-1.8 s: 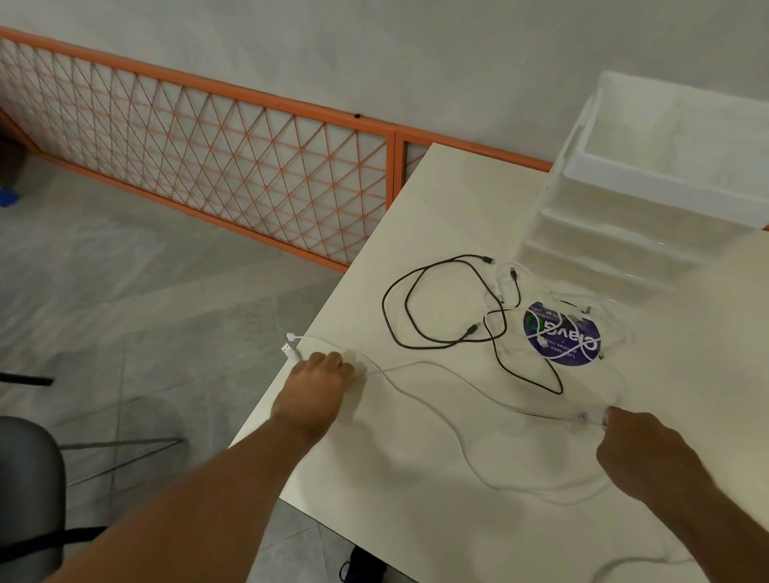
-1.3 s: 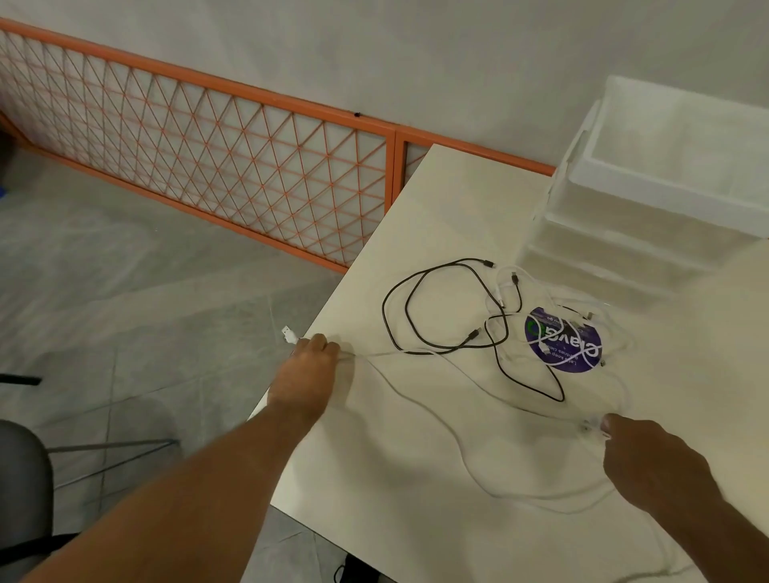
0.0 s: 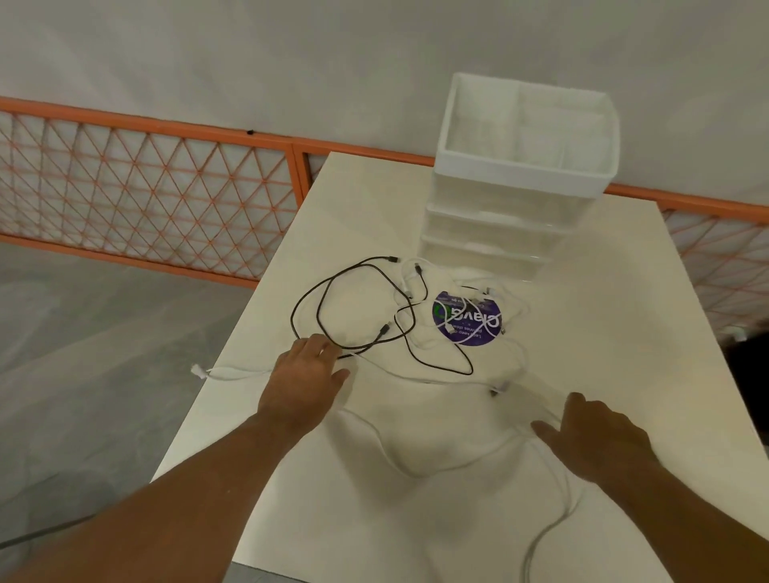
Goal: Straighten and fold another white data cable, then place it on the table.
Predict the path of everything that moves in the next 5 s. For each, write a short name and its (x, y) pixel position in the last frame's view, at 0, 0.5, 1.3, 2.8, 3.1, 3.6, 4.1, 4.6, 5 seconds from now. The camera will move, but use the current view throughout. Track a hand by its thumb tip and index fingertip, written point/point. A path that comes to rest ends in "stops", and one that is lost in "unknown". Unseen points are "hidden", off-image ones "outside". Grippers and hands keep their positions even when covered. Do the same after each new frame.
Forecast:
bunch of white data cables: (421, 381) (473, 388) (385, 384) (385, 384) hidden hidden hidden hidden hidden
white data cable: (493, 322) (493, 322) (494, 334) (552, 147) (572, 90) (570, 126) (537, 125) (516, 110) (536, 110)
left hand: (342, 374)/(335, 357) (445, 373)/(434, 355) (500, 374)/(483, 376) (586, 64)/(528, 136) outside/(578, 26) (635, 10)/(567, 65) (535, 56)/(483, 93) (383, 29)/(347, 81) outside/(543, 30)
right hand: (532, 413)/(568, 414) (584, 450)/(597, 471) (587, 429)/(578, 423) (657, 92)/(640, 158) (666, 59)/(649, 105) (640, 75)/(629, 137) (631, 50)/(686, 99) (732, 61)/(756, 126) outside/(639, 42)

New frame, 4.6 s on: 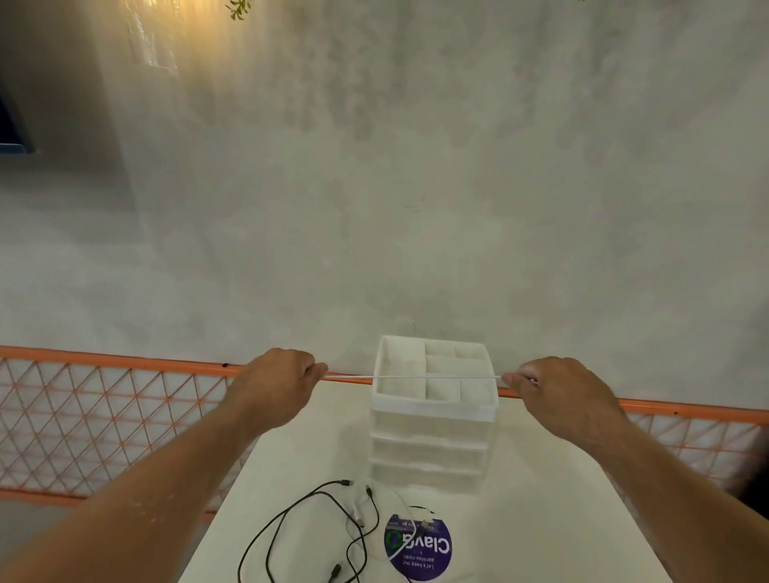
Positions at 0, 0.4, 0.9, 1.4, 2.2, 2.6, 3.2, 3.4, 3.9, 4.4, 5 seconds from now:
white data cable: (415, 377) (420, 387) (438, 399) (428, 382) (440, 354) (445, 376) (440, 369) (440, 370) (436, 381) (444, 400) (426, 441)
left hand: (322, 356)/(300, 385) (389, 358)/(406, 362) (424, 378)/(393, 405) (381, 350)/(354, 377) (431, 328)/(421, 367) (436, 359)/(405, 387) (411, 345)/(391, 380) (440, 344)/(418, 381) (424, 358)/(387, 392) (380, 372)/(351, 406) (396, 424)/(363, 458)
right hand: (509, 368)/(534, 401) (444, 342)/(450, 374) (454, 384)/(483, 412) (479, 376)/(502, 401) (451, 356)/(456, 370) (458, 372)/(463, 387) (471, 390)/(465, 379) (451, 375)/(437, 388) (454, 379)/(446, 403) (512, 407)/(509, 418) (455, 433)/(480, 470)

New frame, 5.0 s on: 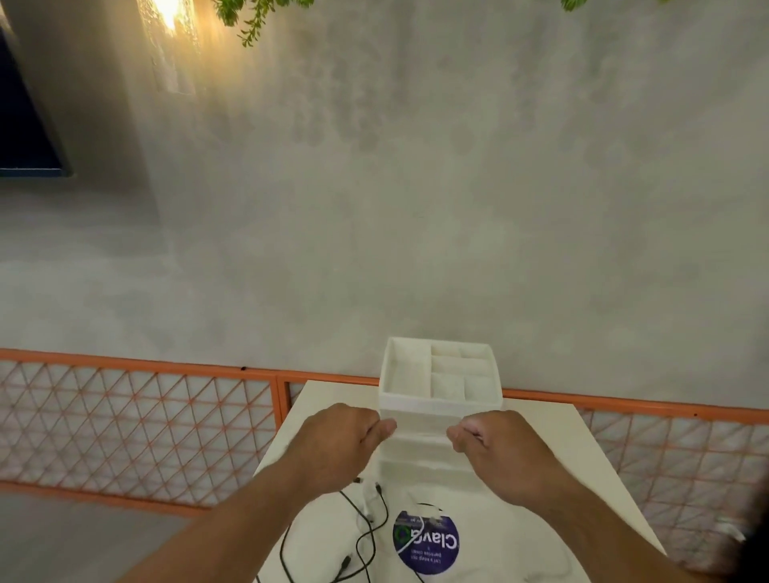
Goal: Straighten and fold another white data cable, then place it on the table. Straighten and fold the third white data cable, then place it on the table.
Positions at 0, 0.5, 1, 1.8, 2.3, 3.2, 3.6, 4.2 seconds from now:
bunch of white data cables: hidden outside outside outside outside (380, 441) (410, 407) (430, 403)
white data cable: (423, 433) (389, 560) outside outside outside hidden hidden hidden
left hand: (394, 416)/(363, 448) (318, 544)/outside outside outside outside (286, 429)/(290, 449) (332, 381)/(335, 403) (351, 384)/(352, 403)
right hand: (451, 425)/(475, 460) (466, 545)/(486, 577) outside outside outside (330, 442)/(365, 480) (364, 438)/(371, 464) (437, 433)/(455, 459)

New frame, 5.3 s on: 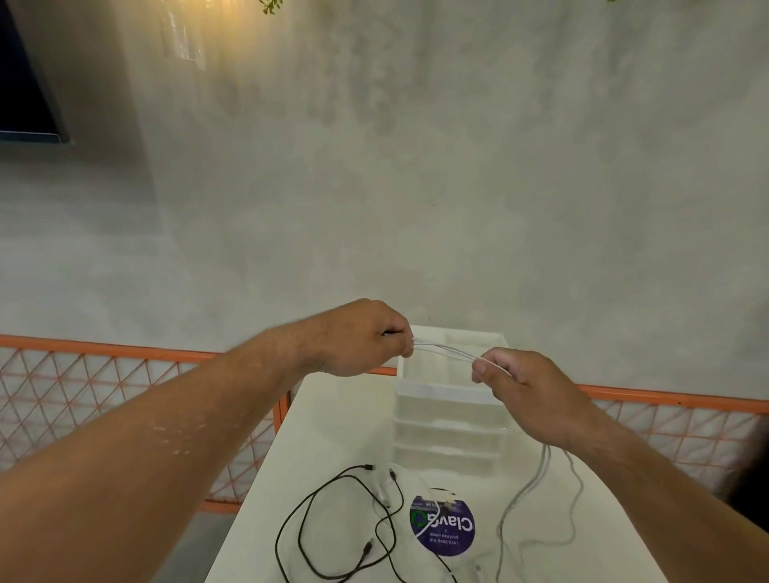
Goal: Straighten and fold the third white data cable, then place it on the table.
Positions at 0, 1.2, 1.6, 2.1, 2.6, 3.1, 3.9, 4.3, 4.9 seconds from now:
bunch of white data cables: (447, 350) (434, 368) (436, 366) (423, 375) (373, 363) (388, 353) (435, 337) stops
left hand: (408, 332)/(410, 357) (425, 370)/(408, 390) (434, 348)/(419, 381) (372, 361)/(346, 371) (261, 343)/(242, 364) (356, 340)/(378, 349) (428, 328)/(422, 338) (418, 336)/(409, 347) (400, 330)/(398, 342)
right hand: (479, 360)/(477, 386) (446, 366)/(456, 396) (442, 360)/(462, 385) (479, 371)/(507, 401) (485, 360)/(511, 389) (405, 344)/(430, 362) (442, 331)/(457, 350) (444, 336)/(453, 358) (458, 336)/(475, 362)

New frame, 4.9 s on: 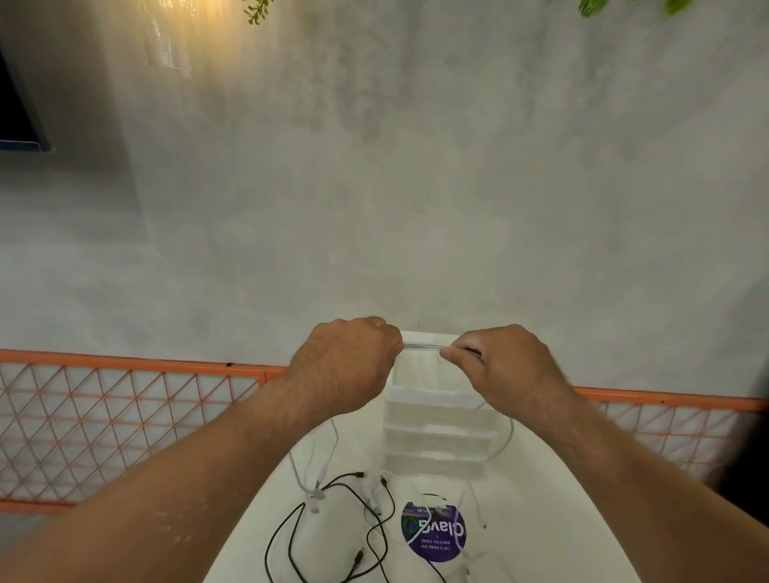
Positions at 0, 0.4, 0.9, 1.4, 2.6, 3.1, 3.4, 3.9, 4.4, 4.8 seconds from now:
bunch of white data cables: (422, 347) (421, 356) (414, 402) (411, 513) outside outside outside outside outside hidden
white data cable: hidden hidden outside outside outside outside outside outside (452, 510) (447, 387)
left hand: (387, 337)/(385, 349) (371, 345)/(368, 361) (360, 391)/(340, 404) (273, 525)/(250, 522) outside outside outside outside (441, 506)/(446, 539) (449, 363)/(438, 402)
right hand: (444, 342)/(461, 368) (466, 357)/(493, 388) (473, 402)/(491, 419) (546, 496)/(572, 516) outside outside outside outside (457, 499)/(457, 510) (455, 379)/(455, 406)

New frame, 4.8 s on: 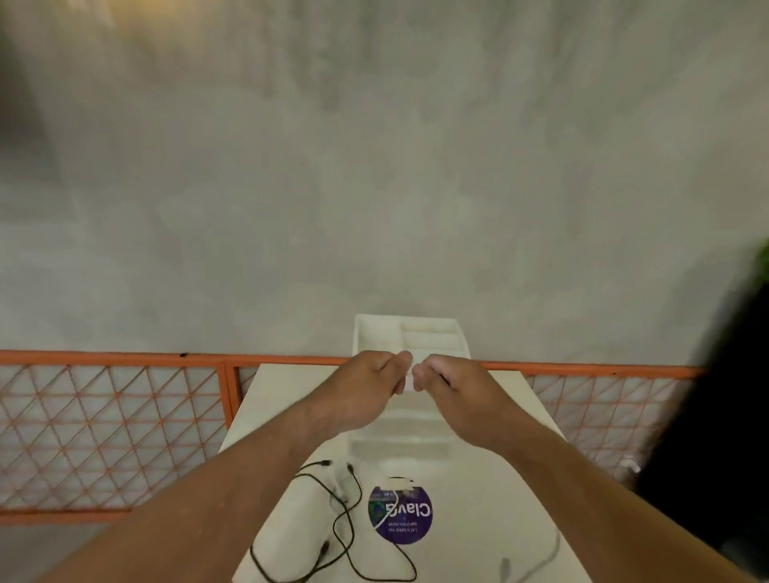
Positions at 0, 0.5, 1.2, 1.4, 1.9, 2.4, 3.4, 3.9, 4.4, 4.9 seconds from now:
white data cable: (411, 371) (394, 355) (417, 330) (431, 327) (410, 349) (417, 336) (415, 343) (420, 341) (341, 459) outside
left hand: (412, 348)/(401, 390) (340, 331)/(313, 352) (406, 308)/(429, 345) (425, 309)/(401, 345) (365, 328)/(339, 355) (378, 328)/(389, 346) (320, 328)/(293, 364) (409, 312)/(384, 347) (276, 459)/(236, 494) outside
right hand: (418, 366)/(418, 393) (455, 344)/(486, 373) (423, 302)/(428, 334) (442, 314)/(460, 349) (463, 338)/(489, 367) (457, 316)/(447, 338) (523, 326)/(516, 348) (410, 354)/(390, 356) (389, 451)/(403, 484) outside

